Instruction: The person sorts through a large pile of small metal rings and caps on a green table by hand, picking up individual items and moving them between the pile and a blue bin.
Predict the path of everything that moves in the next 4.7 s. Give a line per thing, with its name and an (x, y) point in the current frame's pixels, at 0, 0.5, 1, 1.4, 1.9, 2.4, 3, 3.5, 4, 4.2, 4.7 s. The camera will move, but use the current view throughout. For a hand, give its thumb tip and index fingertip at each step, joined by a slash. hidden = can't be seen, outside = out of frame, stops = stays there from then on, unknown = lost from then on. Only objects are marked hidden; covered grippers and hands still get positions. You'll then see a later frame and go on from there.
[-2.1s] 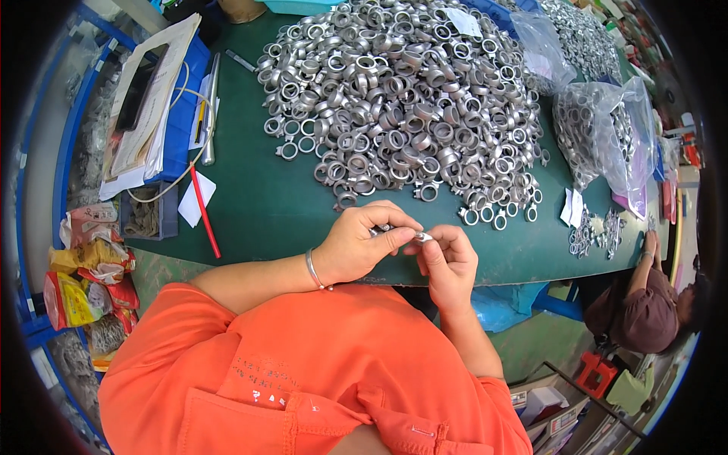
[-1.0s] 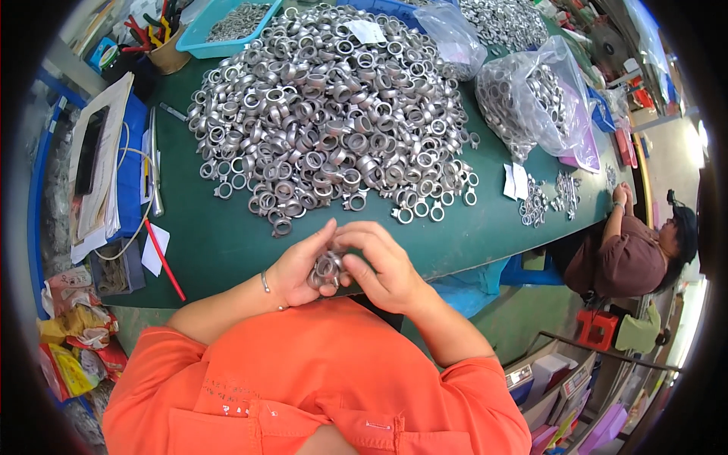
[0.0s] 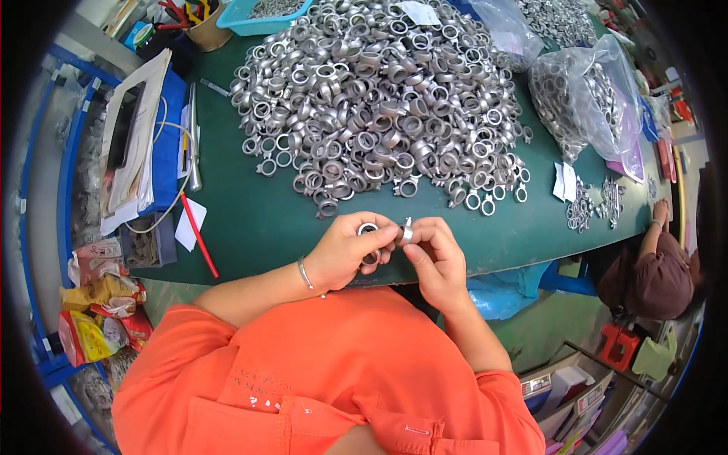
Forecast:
handful of silver metal rings: (369, 239) (377, 248) (377, 260) (372, 231) (372, 240) (367, 247) (368, 237) (350, 218) (518, 287) (497, 279) hidden
silver metal ring: (473, 201) (473, 201) (470, 199) (416, 230) (413, 235) hidden hidden hidden hidden hidden hidden
silver metal ring: (407, 189) (407, 189) (407, 189) (407, 189) (407, 189) (404, 199) (405, 227) (401, 226) hidden hidden hidden
left hand: (396, 229)/(396, 235) (398, 249)/(399, 239) (387, 228)/(395, 243) (402, 242)/(403, 238) (390, 234)/(400, 234) (384, 230)/(387, 235) (391, 230)/(388, 226) (382, 210)/(377, 203) (430, 232)/(435, 225) (429, 231)/(435, 226) (428, 242)/(435, 236)
right hand: (406, 248)/(410, 241) (423, 237)/(414, 227) (457, 203)/(463, 203) (415, 241)/(418, 236) (409, 249)/(422, 241) (415, 211)/(416, 204) (411, 239)/(415, 229) (411, 225)/(404, 205) (533, 275)/(529, 269) (514, 273)/(505, 268) (486, 213)/(493, 211)

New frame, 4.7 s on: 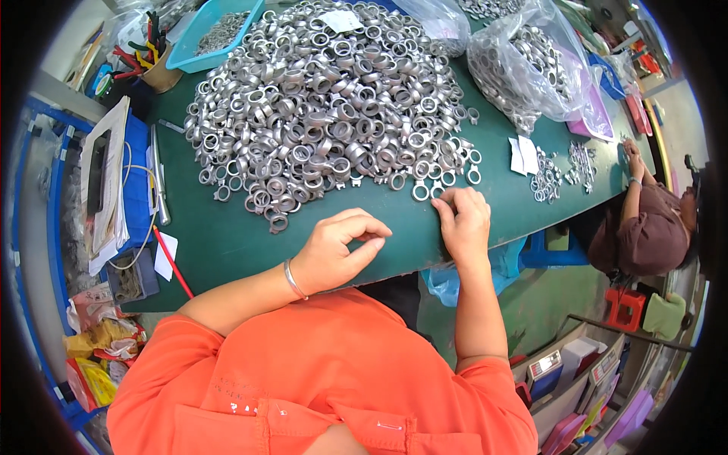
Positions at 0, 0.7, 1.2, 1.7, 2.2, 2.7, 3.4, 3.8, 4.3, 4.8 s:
silver metal ring: (437, 193) (395, 227) (359, 232) hidden hidden hidden hidden hidden hidden hidden
silver metal ring: (420, 191) (420, 191) (420, 191) (420, 191) (420, 191) (413, 204) (377, 231) hidden hidden hidden
left hand: (376, 240)/(382, 233) (388, 243)/(385, 228) (362, 210)/(380, 218) (376, 227)/(378, 224) (366, 219)/(376, 222) (369, 228)/(371, 227) (368, 243)/(368, 233) (342, 209)/(357, 218) (362, 228)/(365, 220) (353, 222)/(364, 220)
right hand: (439, 202)/(446, 199) (397, 238)/(402, 231) (388, 253)/(377, 248) (391, 233)/(394, 228) (394, 239)/(389, 228) (410, 218)/(415, 215) (384, 240)/(381, 234) (388, 218)/(390, 214) (370, 230)/(372, 223) (375, 239)/(370, 229)

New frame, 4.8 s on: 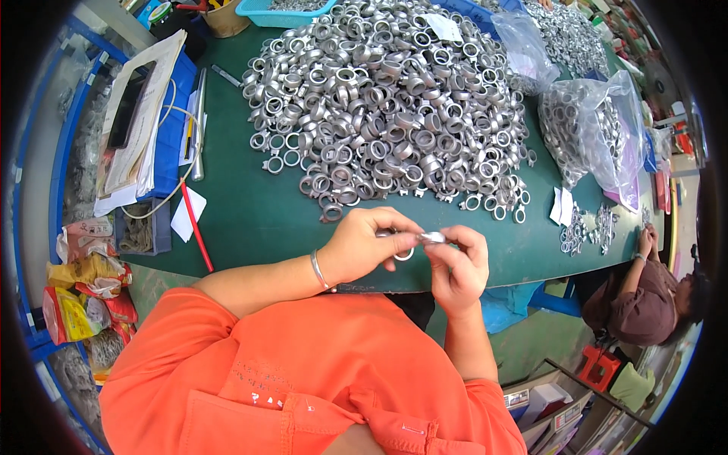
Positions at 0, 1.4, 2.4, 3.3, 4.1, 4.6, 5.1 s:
handful of silver metal rings: (396, 243) hidden hidden hidden (354, 238) (350, 235) (351, 258)
silver metal ring: hidden hidden hidden hidden (395, 177) (387, 218) hidden
left hand: (412, 233)/(420, 232) (390, 245)/(397, 232) (380, 236)/(389, 225) (385, 243)/(393, 230) (368, 224)/(370, 225) (378, 235)/(379, 226) (362, 214)/(374, 240)
right hand: (427, 253)/(428, 244) (405, 244)/(411, 233) (390, 247)/(400, 234) (393, 256)/(416, 230) (402, 183)/(403, 177) (390, 234)/(403, 220) (383, 226)/(385, 217)

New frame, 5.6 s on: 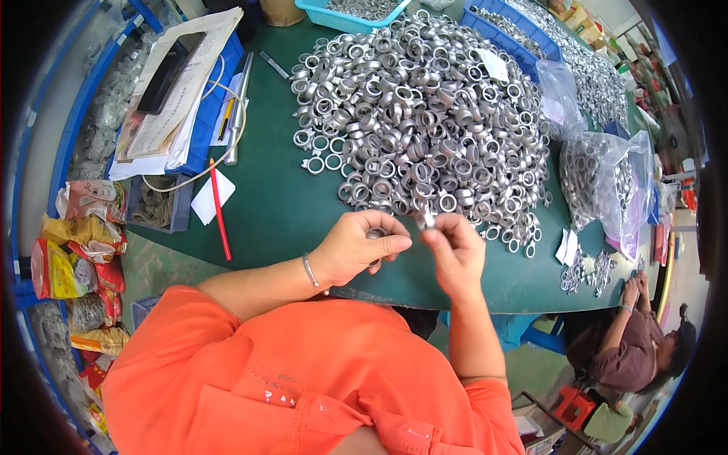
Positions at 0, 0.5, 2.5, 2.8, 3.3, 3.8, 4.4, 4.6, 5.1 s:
handful of silver metal rings: (375, 234) (385, 254) (376, 243) (379, 254) (361, 236) (373, 249) (375, 261) (365, 253) (364, 245)
silver metal ring: (427, 218) (423, 250) hidden hidden hidden hidden hidden hidden hidden
silver metal ring: hidden hidden (410, 232) (419, 249) hidden hidden hidden hidden hidden
silver metal ring: hidden hidden hidden (408, 240) (408, 240) (410, 248) (412, 261) (432, 260) (431, 236)
left hand: (404, 242)/(403, 241) (406, 256)/(411, 245) (400, 244)/(402, 241) (402, 266)/(408, 257) (386, 243)/(382, 238) (397, 259)/(402, 252) (395, 265)/(400, 259) (387, 260)/(392, 254) (390, 253)/(388, 251)
right hand: (422, 231)/(429, 227) (433, 247)/(431, 236) (415, 240)/(419, 235) (429, 247)/(427, 234) (421, 251)/(427, 242) (416, 252)/(416, 247) (402, 271)/(413, 248) (436, 263)/(430, 245) (422, 227)/(425, 218)

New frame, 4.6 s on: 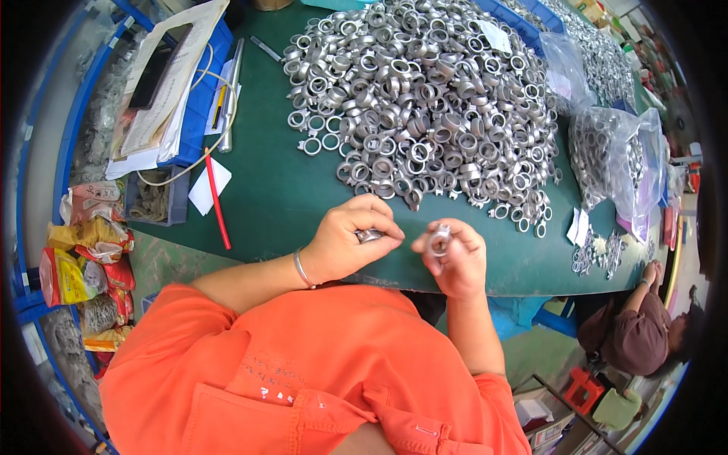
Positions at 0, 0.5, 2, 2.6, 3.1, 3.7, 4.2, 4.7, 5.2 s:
handful of silver metal rings: (369, 235) (367, 227) (405, 247) (521, 319) hidden hidden hidden hidden hidden
silver metal ring: (439, 241) (438, 216) hidden hidden hidden hidden hidden hidden hidden
silver metal ring: hidden hidden hidden (529, 225) (529, 225) (514, 239) (465, 249) (430, 242) hidden
left hand: (392, 242)/(396, 236) (395, 235)/(392, 233) (429, 239)/(434, 228) (448, 232)/(450, 229) (446, 231)/(444, 230) (459, 250)/(462, 246) (450, 260)/(450, 252) (420, 226)/(436, 229) (386, 228)/(383, 230)
right hand: (443, 244)/(436, 226) (428, 207)/(431, 197) (444, 211)/(410, 192) (534, 315)/(532, 307) (526, 291)/(529, 289) (507, 249)/(510, 246) (452, 256)/(461, 253) (426, 274)/(428, 271) (406, 220)/(414, 209)

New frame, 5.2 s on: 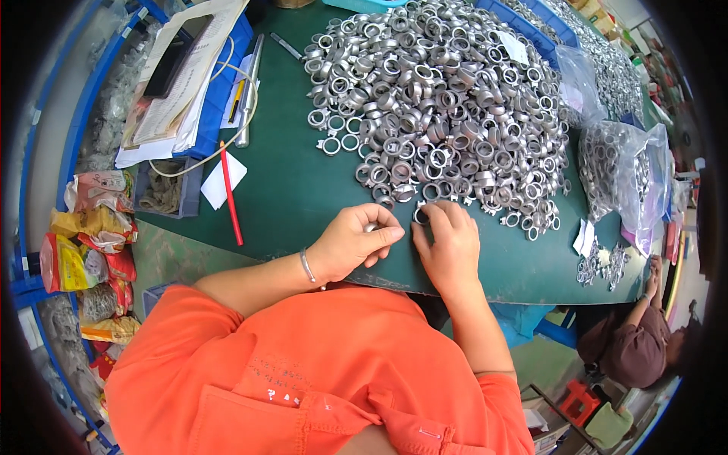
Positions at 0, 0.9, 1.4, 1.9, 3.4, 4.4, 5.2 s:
silver metal ring: (422, 215) (416, 231) (411, 236) hidden hidden hidden hidden
handful of silver metal rings: (371, 227) (378, 238) (373, 229) (368, 222) (374, 224) (373, 242) (380, 228)
left hand: (401, 231)/(397, 233) (408, 243)/(410, 240) (394, 223)/(403, 225) (394, 227)/(394, 225) (397, 216)/(400, 217) (388, 219)/(393, 224) (403, 236)/(404, 226)
right hand: (420, 224)/(429, 214) (418, 244)/(425, 235) (410, 256)/(404, 249) (413, 214)/(419, 205) (407, 222)/(413, 216) (435, 173)/(439, 172) (432, 212)/(420, 206)

